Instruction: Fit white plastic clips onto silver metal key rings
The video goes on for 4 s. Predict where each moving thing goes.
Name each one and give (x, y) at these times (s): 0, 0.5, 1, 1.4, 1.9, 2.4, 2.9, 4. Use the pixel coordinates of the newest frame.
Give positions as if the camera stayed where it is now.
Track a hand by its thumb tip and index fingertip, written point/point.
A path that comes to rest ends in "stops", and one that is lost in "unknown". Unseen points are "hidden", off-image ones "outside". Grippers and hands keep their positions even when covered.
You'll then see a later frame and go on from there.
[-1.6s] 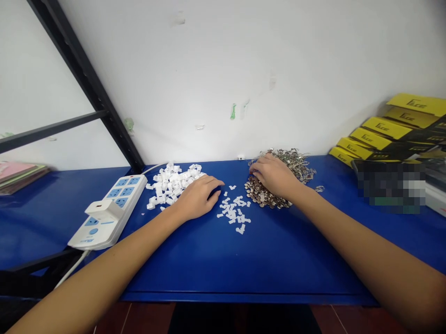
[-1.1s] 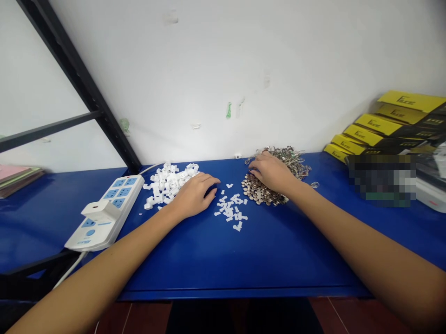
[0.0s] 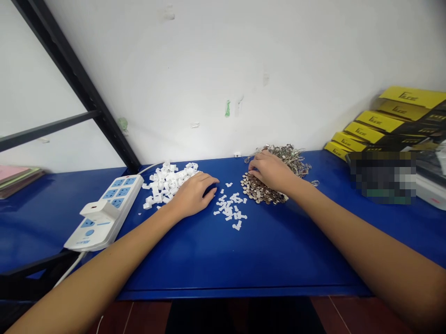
silver metal key ring: hidden (246, 163) (240, 163) (241, 163) (241, 166) (240, 167) (239, 165) (236, 163)
left hand: (216, 189)/(221, 184) (214, 187)/(218, 180) (205, 178)/(203, 172) (204, 184)/(192, 186) (200, 182)/(192, 187) (198, 182)/(191, 186) (212, 176)/(205, 177) (210, 177)/(219, 164)
right hand: (251, 171)/(252, 173) (248, 164)/(248, 166) (242, 164)/(238, 163) (243, 167)/(242, 166) (242, 170)/(241, 170) (242, 170)/(239, 170) (240, 169)/(236, 165) (240, 165)/(233, 160)

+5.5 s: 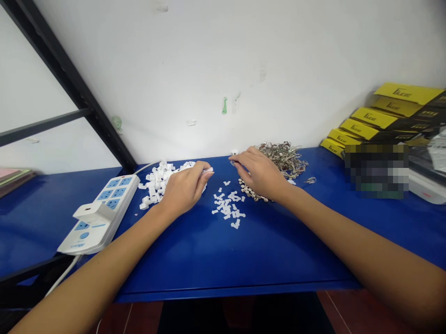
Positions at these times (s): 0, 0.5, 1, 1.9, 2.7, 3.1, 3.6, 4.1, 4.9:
white plastic clip: (208, 171) (210, 170) (212, 171) (214, 172) (214, 172) (215, 173) (216, 174) stops
silver metal key ring: (232, 162) (232, 162) (233, 163) (232, 163) (232, 163) (232, 165) (232, 164) (233, 172) (233, 169)
left hand: (211, 173)/(209, 170) (213, 176)/(211, 167) (214, 177)/(210, 170) (217, 180)/(212, 172) (215, 178)/(215, 171) (216, 178)/(216, 170) (217, 180)/(217, 172) (218, 182)/(217, 174) (219, 184)/(216, 177)

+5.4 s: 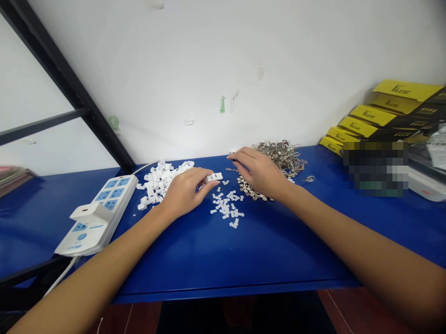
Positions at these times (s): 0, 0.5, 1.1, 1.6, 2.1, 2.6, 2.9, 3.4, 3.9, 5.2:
silver metal key ring: (231, 169) (232, 168) (230, 167) (229, 172) (219, 186) (218, 187) (218, 185) stops
left hand: (217, 183)/(214, 176) (218, 184)/(215, 177) (214, 179)/(218, 169) (216, 179)/(218, 171) (214, 173)/(219, 172) (222, 181)/(227, 171) (218, 179)/(222, 170) (218, 178)/(219, 169) (217, 178)/(219, 170) (215, 175)/(214, 171)
right hand: (238, 162)/(226, 160) (238, 162)/(227, 160) (237, 161)/(226, 158) (233, 162)/(225, 159) (220, 186)/(211, 178) (220, 178)/(213, 169) (220, 176)/(217, 169) (219, 175)/(222, 172) (217, 179)/(223, 181) (217, 172)/(223, 179)

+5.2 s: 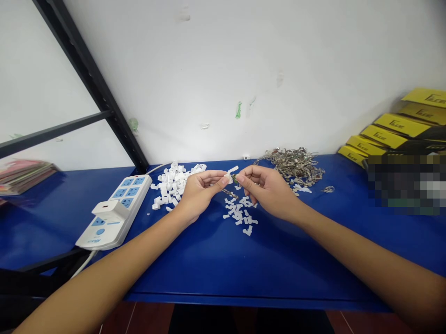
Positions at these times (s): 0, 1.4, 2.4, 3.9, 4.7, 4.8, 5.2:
left hand: (232, 179)/(230, 175) (235, 181)/(239, 180) (236, 184)/(238, 183) stops
right hand: (235, 176)/(239, 184) (257, 175)/(258, 178) (246, 182)/(250, 182) (239, 179)/(236, 183) (243, 182)/(237, 184) (248, 175)/(244, 178) (253, 183)/(255, 186)

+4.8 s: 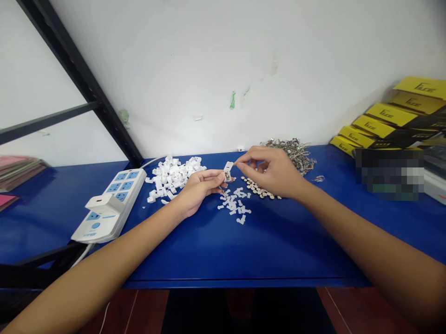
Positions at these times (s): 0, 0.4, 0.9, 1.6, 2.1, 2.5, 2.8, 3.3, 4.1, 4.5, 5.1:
right hand: (241, 166)/(237, 170) (246, 175)/(248, 177) (242, 183)/(246, 183) (236, 169)/(241, 170) (231, 174)/(232, 175) (238, 164)/(235, 165) (246, 176)/(248, 177) (249, 187)/(250, 189) (231, 173)/(233, 175) (229, 175)/(231, 177) (234, 185)/(221, 179)

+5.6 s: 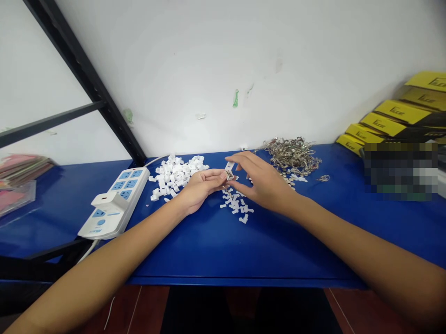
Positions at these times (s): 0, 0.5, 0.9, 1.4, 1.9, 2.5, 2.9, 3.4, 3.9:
white plastic clip: (229, 171) (229, 173) (227, 175) (231, 175) (230, 176) (232, 177) (234, 183) stops
silver metal key ring: (227, 186) (229, 185) (230, 186) (238, 189) (239, 186) (239, 190) hidden hidden hidden
left hand: (230, 176)/(232, 174) (231, 175)/(235, 173) (232, 176)/(235, 176) (233, 178)/(234, 176) (234, 178)/(233, 174) (234, 180)/(233, 176) (238, 187)/(237, 184) (239, 191)/(241, 186) (235, 187)/(240, 181)
right hand: (234, 180)/(227, 163) (236, 176)/(227, 175) (236, 178)/(229, 175) (247, 181)/(247, 183) (244, 188)/(250, 191) (244, 180)/(249, 182) (245, 182)/(247, 181) (241, 179)/(242, 180) (238, 179)/(241, 182)

